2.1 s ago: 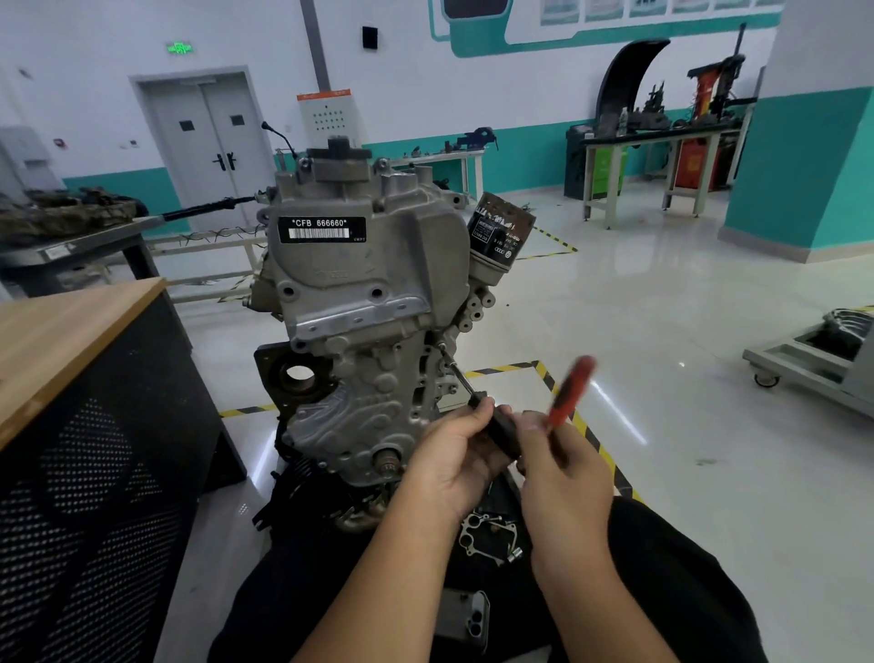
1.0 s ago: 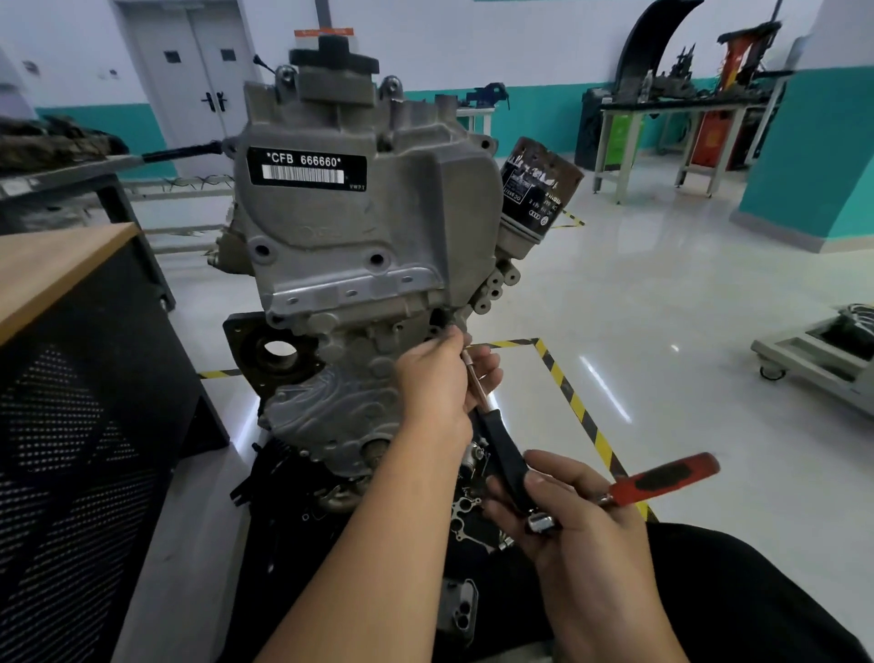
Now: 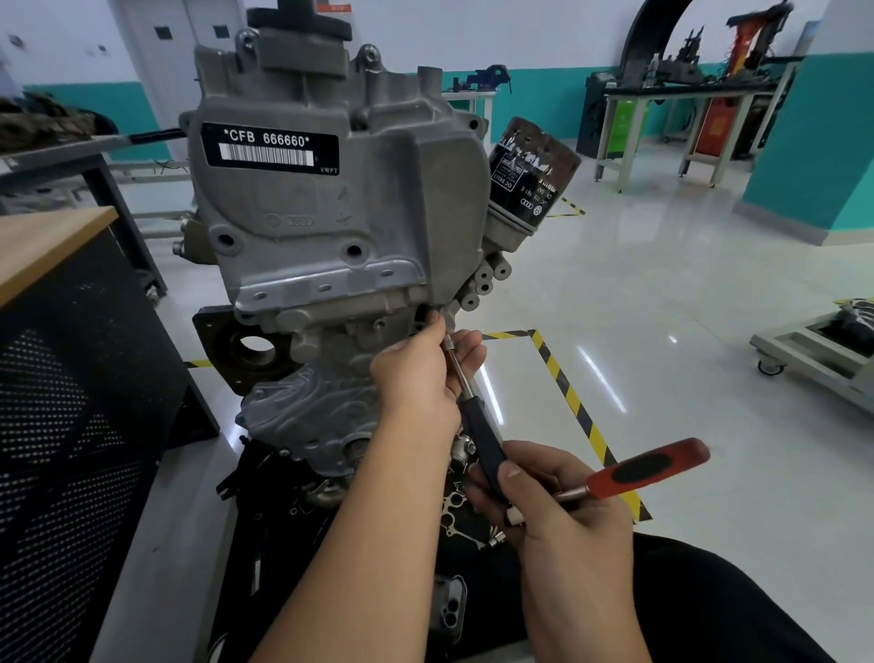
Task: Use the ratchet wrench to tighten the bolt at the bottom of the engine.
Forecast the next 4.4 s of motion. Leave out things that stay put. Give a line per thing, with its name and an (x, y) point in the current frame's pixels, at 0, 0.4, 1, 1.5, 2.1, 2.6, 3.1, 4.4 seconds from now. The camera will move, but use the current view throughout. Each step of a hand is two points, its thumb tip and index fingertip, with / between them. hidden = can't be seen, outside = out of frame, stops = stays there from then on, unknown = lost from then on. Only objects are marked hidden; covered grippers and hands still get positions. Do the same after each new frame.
red-handled ratchet wrench with black socket extension: (493, 461) (494, 458) (487, 464) (480, 438) (523, 442) (517, 445) (500, 455) (503, 455)
left hand: (446, 315)/(455, 333) (444, 315)/(457, 334) (443, 317)/(457, 336) (444, 321)/(451, 338) (483, 388)/(512, 386) (493, 403)/(511, 385) (483, 421)/(497, 397) (480, 419)/(501, 411)
right hand: (501, 468)/(500, 457) (500, 462)/(499, 448) (496, 467)/(494, 457) (486, 471)/(471, 445) (508, 420)/(486, 405) (530, 400)/(523, 397) (519, 402)/(508, 409) (521, 411)/(507, 402)

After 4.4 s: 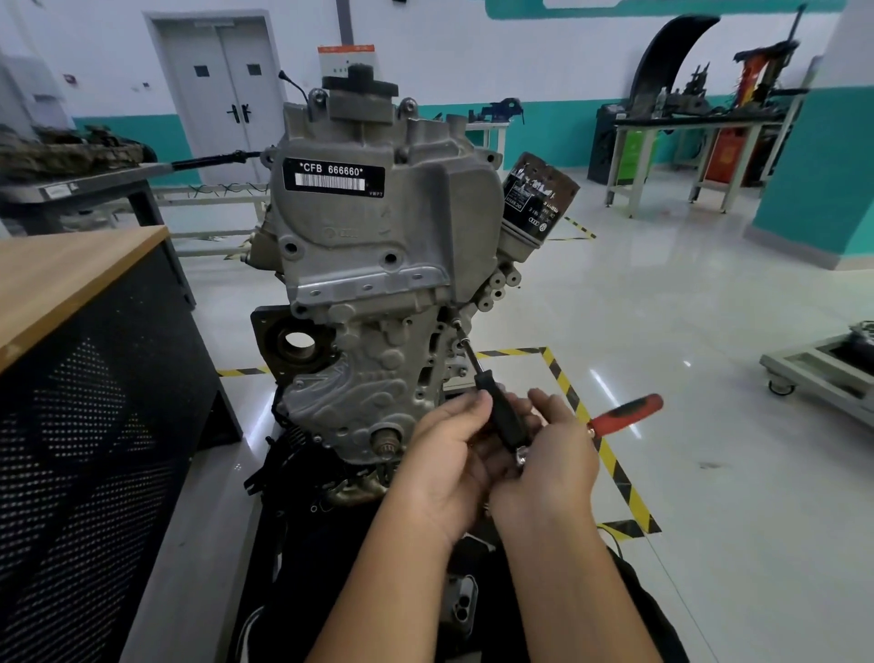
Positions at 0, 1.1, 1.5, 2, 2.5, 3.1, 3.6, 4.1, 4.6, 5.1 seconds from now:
red-handled ratchet wrench with black socket extension: (512, 428) (554, 425) (563, 409) (479, 407) (548, 384) (567, 429) (563, 435) (526, 426) (531, 433) (505, 435)
left hand: (493, 397)/(511, 391) (492, 403)/(519, 406) (503, 394)/(516, 394) (504, 390)/(524, 398) (534, 402)/(534, 392) (506, 407)/(524, 402) (506, 400)/(519, 404) (511, 401)/(522, 400) stops
right hand: (528, 393)/(516, 384) (505, 384)/(550, 352) (515, 393)/(534, 355) (512, 393)/(546, 353) (540, 373)/(570, 337) (538, 386)/(538, 368) (505, 400)/(546, 389) (536, 432)/(543, 438) (515, 447)/(530, 449) (487, 460)/(508, 455)

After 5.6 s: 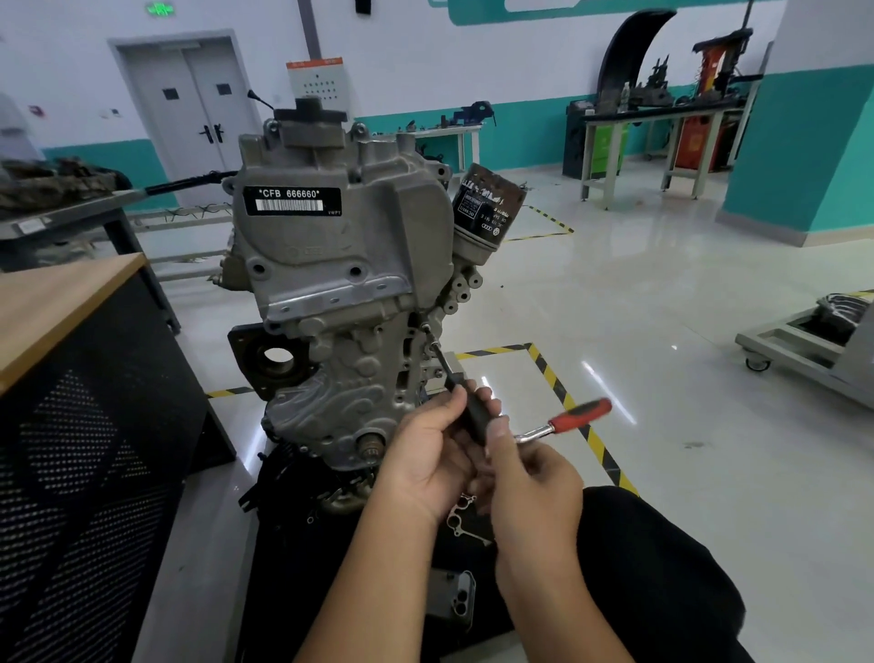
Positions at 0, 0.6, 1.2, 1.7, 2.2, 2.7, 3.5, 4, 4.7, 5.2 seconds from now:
red-handled ratchet wrench with black socket extension: (479, 417) (481, 417) (484, 424) (487, 419) (499, 419) (473, 425) (494, 427) (489, 408) (499, 409) (472, 432)
left hand: (472, 391)/(485, 393) (474, 385)/(489, 393) (486, 397)/(494, 397) (476, 394)/(488, 399) (487, 403)/(501, 399) (479, 389)/(489, 391) (484, 402)/(490, 398) (495, 400)/(497, 396) (485, 392)/(500, 398) (460, 389)/(481, 394)
right hand: (490, 423)/(488, 453) (475, 427)/(488, 442) (473, 437)/(491, 444) (494, 418)/(478, 430) (495, 425)/(507, 432) (484, 419)/(476, 434) (505, 420)/(492, 420) (494, 416)/(516, 423) (500, 412)/(506, 423) (477, 435)/(458, 442)

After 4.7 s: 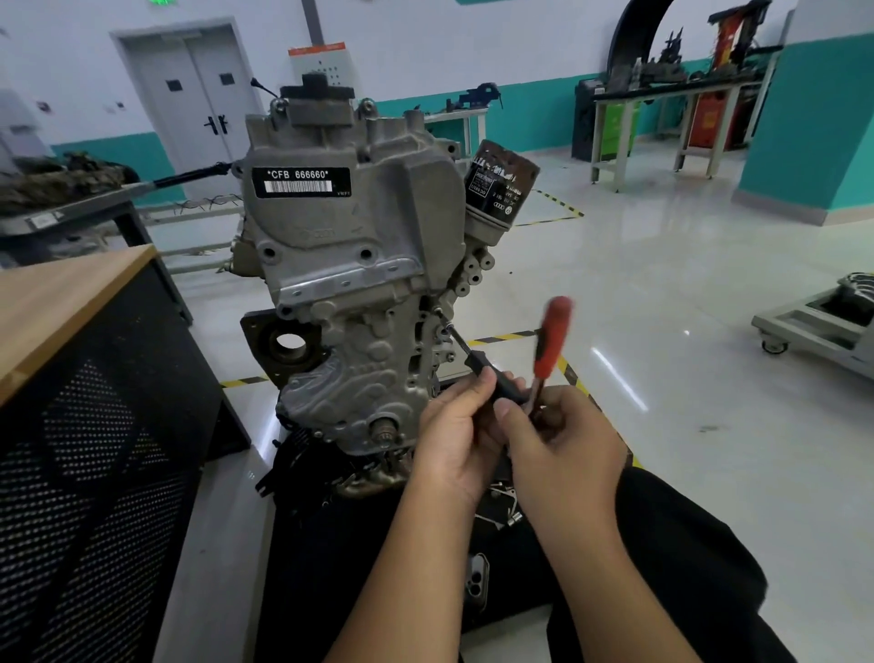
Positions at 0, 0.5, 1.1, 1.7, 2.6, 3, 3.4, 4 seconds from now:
red-handled ratchet wrench with black socket extension: (513, 391) (485, 414) (500, 449) (492, 449) (503, 439) (500, 428) (503, 434) (499, 435)
left hand: (499, 374)/(514, 380) (473, 372)/(495, 377) (439, 341)/(449, 342) (456, 356)/(460, 360) (459, 354)/(460, 359) (458, 350)/(460, 359) (457, 351)/(464, 356) (457, 360)/(460, 365)
right hand: (514, 393)/(521, 405) (491, 417)/(472, 424) (507, 457)/(508, 457) (496, 465)/(499, 464) (509, 450)/(511, 449) (498, 429)/(498, 433) (503, 442)/(510, 442) (501, 445)/(505, 441)

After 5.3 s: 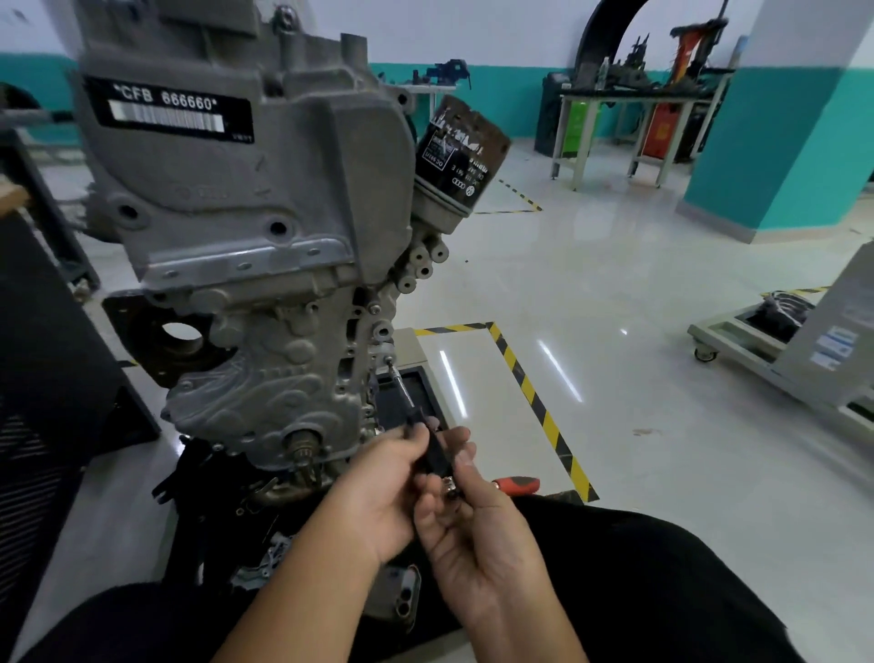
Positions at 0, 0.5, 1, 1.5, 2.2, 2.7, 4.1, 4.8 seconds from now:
left hand: (423, 429)/(442, 428) (444, 424)/(462, 441) (435, 439)/(443, 439) (441, 430)/(449, 433) (433, 418)/(444, 434) (431, 412)/(443, 425) (442, 425)/(455, 437) (438, 435)/(450, 441)
right hand: (446, 450)/(425, 450) (456, 454)/(434, 463) (452, 461)/(448, 477) (437, 453)/(457, 456) (437, 467)/(453, 456) (457, 449)/(440, 471) (449, 448)/(451, 468) (422, 467)/(444, 480)

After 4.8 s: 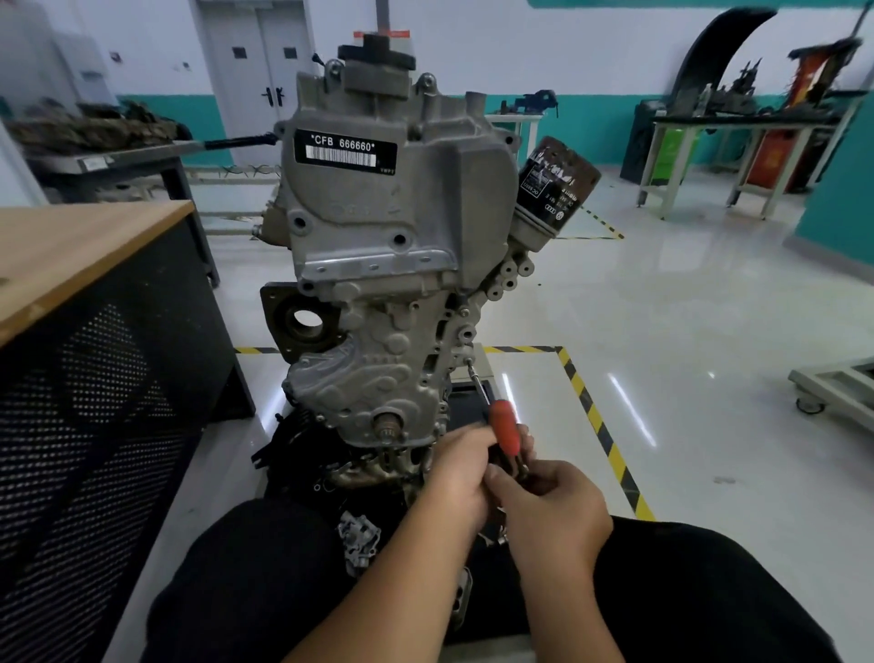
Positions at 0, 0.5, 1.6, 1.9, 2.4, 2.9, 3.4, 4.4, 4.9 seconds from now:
red-handled ratchet wrench with black socket extension: (508, 437) (514, 449) (510, 441) (509, 443) (506, 444) (504, 441) (500, 455) (513, 446) (518, 432)
left hand: (509, 430)/(520, 436) (507, 423)/(523, 433) (503, 411)/(525, 435) (503, 422)/(520, 435) (504, 423)/(515, 431) (504, 418)/(517, 435) (499, 430)/(511, 436) (507, 425)/(523, 437) (509, 427)/(528, 430)
right hand: (495, 454)/(514, 468) (524, 444)/(508, 460) (536, 436)/(516, 448) (502, 449)/(519, 453) (517, 441)/(498, 473) (504, 444)/(493, 477) (488, 465)/(499, 483) (529, 438)/(509, 439) (524, 442)/(525, 459)

